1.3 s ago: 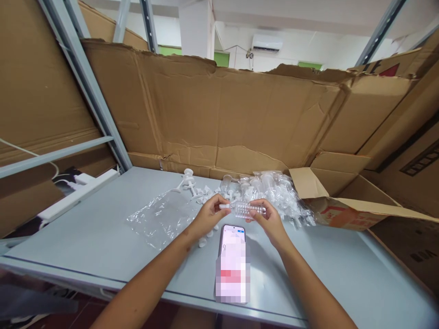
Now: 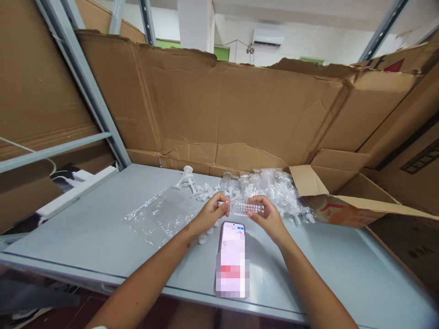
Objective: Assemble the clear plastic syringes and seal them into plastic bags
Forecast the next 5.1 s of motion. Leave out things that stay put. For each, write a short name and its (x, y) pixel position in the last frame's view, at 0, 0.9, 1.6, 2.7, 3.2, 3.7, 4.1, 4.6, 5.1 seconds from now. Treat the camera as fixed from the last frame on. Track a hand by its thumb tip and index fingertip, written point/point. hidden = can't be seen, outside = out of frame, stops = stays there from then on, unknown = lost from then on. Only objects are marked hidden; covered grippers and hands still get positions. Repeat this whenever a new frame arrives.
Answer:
clear syringe barrel with white tip: (246, 207) (244, 207) (243, 211) (242, 228) (247, 216) (252, 208) (260, 207) (253, 218) (267, 206)
white syringe plunger with cap: (191, 182) (191, 182) (191, 182) (193, 173) (189, 177) (199, 168) (229, 186) (236, 236) (241, 218)
left hand: (228, 203)/(227, 205) (228, 203)/(226, 203) (229, 204)/(226, 205) (199, 175)/(195, 173) (194, 182)/(187, 178) (199, 174)/(201, 170) (227, 189)/(230, 186) (244, 213)/(243, 208) (238, 210)/(239, 208)
right hand: (250, 211)/(252, 203) (249, 215)/(250, 201) (250, 206)/(248, 209) (248, 232)/(238, 220) (250, 217)/(243, 206) (257, 208)/(250, 198) (271, 209)/(258, 193) (263, 216)/(247, 204) (277, 202)/(262, 194)

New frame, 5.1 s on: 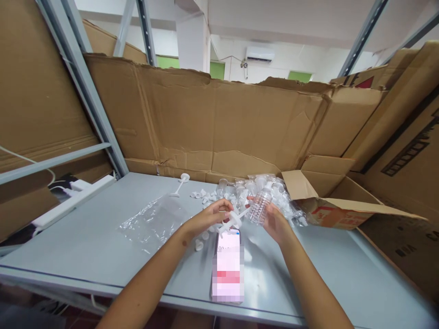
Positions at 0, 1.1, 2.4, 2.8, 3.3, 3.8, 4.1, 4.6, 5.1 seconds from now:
clear syringe barrel with white tip: (259, 209) (271, 196) (246, 211) (247, 205) (256, 203) (247, 194) (243, 194) (239, 199) (233, 224)
white syringe plunger with cap: (233, 220) (226, 204) (226, 212) (230, 211) (237, 209) (254, 213) (254, 210) (253, 208) (252, 212)
clear plastic bag: (156, 223) (156, 223) (156, 223) (156, 223) (156, 223) (159, 227) (161, 228) (171, 221) (177, 217)
left hand: (231, 214)/(232, 212) (227, 204)/(227, 200) (234, 225)/(234, 204) (235, 214)/(234, 208) (240, 217)/(239, 198) (188, 222)/(186, 218) (180, 234)/(177, 225) (182, 220)/(181, 223) (199, 228)/(193, 229)
right hand: (268, 205)/(254, 198) (273, 200)/(275, 188) (246, 214)/(249, 204) (254, 207)/(244, 204) (241, 216)/(241, 199) (248, 213)/(249, 201) (249, 212)/(251, 198) (249, 211)/(250, 201) (249, 211)/(249, 215)

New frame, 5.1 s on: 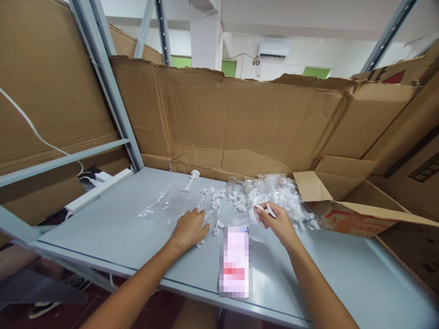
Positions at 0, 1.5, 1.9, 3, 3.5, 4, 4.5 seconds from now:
clear syringe barrel with white tip: (242, 222) (222, 262) (204, 266) (228, 225) (251, 196) (274, 186) (268, 187)
white syringe plunger with cap: (262, 211) (248, 233) (226, 240) (253, 216) (262, 213) (274, 208) (274, 208)
clear plastic bag: (189, 211) (182, 217) (179, 219) hidden (221, 214) (230, 172) (231, 172)
left hand: (208, 223)/(202, 224) (205, 203)/(204, 208) (210, 208)/(208, 213) unknown
right hand: (258, 210)/(259, 214) (250, 230)/(247, 232) (224, 242)/(222, 243) (254, 210)/(250, 217) (268, 201)/(252, 199) (282, 198)/(272, 192) (282, 198)/(272, 193)

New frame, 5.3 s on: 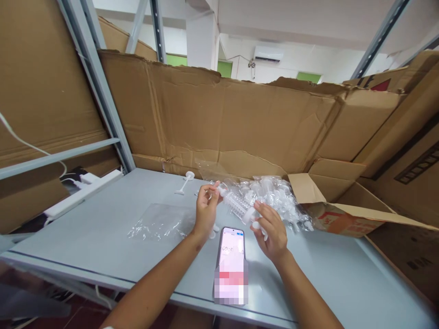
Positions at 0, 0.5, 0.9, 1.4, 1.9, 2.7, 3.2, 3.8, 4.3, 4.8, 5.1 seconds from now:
clear syringe barrel with white tip: (237, 204) (243, 195) (235, 199) (236, 192) (241, 188) (230, 207) (230, 197) (220, 201) (218, 200) (211, 193) (218, 192)
white syringe plunger with cap: (256, 224) (245, 214) (244, 212) (246, 207) (250, 217) (249, 227) (252, 205) (242, 217) (241, 216) (235, 209) (232, 214)
clear plastic bag: (219, 180) (220, 180) (226, 187) (216, 170) (224, 169) (221, 184) (218, 189) (223, 192) (223, 192) (226, 192) (239, 202)
left hand: (219, 192)/(216, 191) (239, 212)/(234, 192) (239, 214)/(226, 188) (235, 219)/(237, 198) (244, 228)/(238, 200) (227, 198)/(233, 190) (217, 193)/(225, 188) (230, 208)/(237, 196) (233, 210)/(240, 197) (226, 202)/(232, 199) (227, 206)/(237, 206)
right hand: (254, 227)/(252, 220) (252, 219)/(248, 210) (250, 220)/(246, 213) (255, 212)/(254, 208) (256, 209)/(250, 206) (254, 220)/(249, 219) (266, 210)/(259, 201) (250, 221)/(248, 215) (254, 215)/(252, 213) (257, 220)/(249, 207) (299, 199)/(287, 203)

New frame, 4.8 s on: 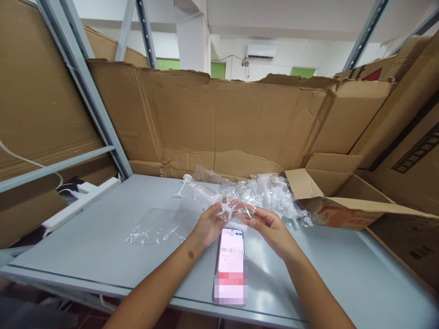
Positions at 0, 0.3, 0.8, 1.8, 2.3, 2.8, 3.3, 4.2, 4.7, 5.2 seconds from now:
clear syringe barrel with white tip: (205, 195) (213, 193) (247, 221) (284, 193) (285, 194) (283, 194) (279, 193) (286, 190) (283, 190) (279, 193)
white syringe plunger with cap: (230, 209) (228, 215) (240, 251) (258, 191) (260, 190) (258, 191) (257, 193) hidden hidden hidden
clear plastic bag: (221, 193) (234, 202) (239, 260) (264, 195) (265, 192) (263, 193) (259, 195) (272, 183) (270, 185) (265, 190)
white nozzle tip: hidden hidden hidden (213, 229) (213, 229) (213, 229) (213, 229) (216, 224) (217, 220) hidden
small white nozzle tip: hidden hidden hidden (215, 206) (215, 205) (216, 209) (216, 194) hidden hidden hidden
left hand: (222, 203)/(228, 199) (222, 207)/(232, 206) (241, 228)/(254, 242) (212, 210)/(218, 203) (212, 205)/(216, 204) (214, 210)/(219, 208) (214, 196)/(218, 189) (222, 219)/(224, 213) (215, 222)/(221, 220) (202, 243)/(210, 236)
right hand: (252, 219)/(244, 206) (293, 195)/(282, 200) (255, 208)/(254, 214) (294, 195)/(292, 196) (296, 196)/(295, 196) (294, 197)/(293, 197) (288, 197)/(288, 196) (296, 197)/(293, 196) (296, 197)/(291, 194) (291, 198)/(289, 196)

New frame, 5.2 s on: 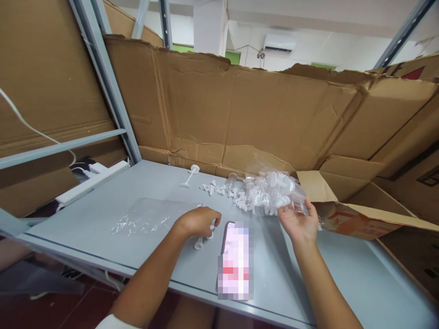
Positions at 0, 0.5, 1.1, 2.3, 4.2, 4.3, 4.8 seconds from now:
clear syringe barrel with white tip: (292, 194) (292, 194) (276, 196) (280, 197) (293, 189) (291, 189) (292, 194)
white syringe plunger with cap: hidden (268, 189) (252, 193) hidden hidden hidden hidden
clear plastic bag: (276, 189) (270, 191) (258, 196) (264, 194) (277, 184) (274, 186) (271, 189)
white nozzle tip: (211, 231) (225, 218) (226, 196) hidden hidden hidden hidden
white nozzle tip: (198, 244) (198, 244) (198, 244) (198, 244) (199, 244) (200, 243) (210, 211)
left hand: (209, 234)/(216, 229) (217, 217)/(225, 220) (229, 200)/(234, 188) (232, 202)/(233, 195) (199, 247)/(204, 245) (201, 246)/(206, 247) (209, 214)/(215, 209)
right hand: (305, 200)/(302, 197) (301, 199)/(299, 198) (287, 200)/(286, 200) (291, 200)/(284, 196) (306, 200)/(302, 197) (303, 199)/(299, 197) (298, 199)/(295, 198)

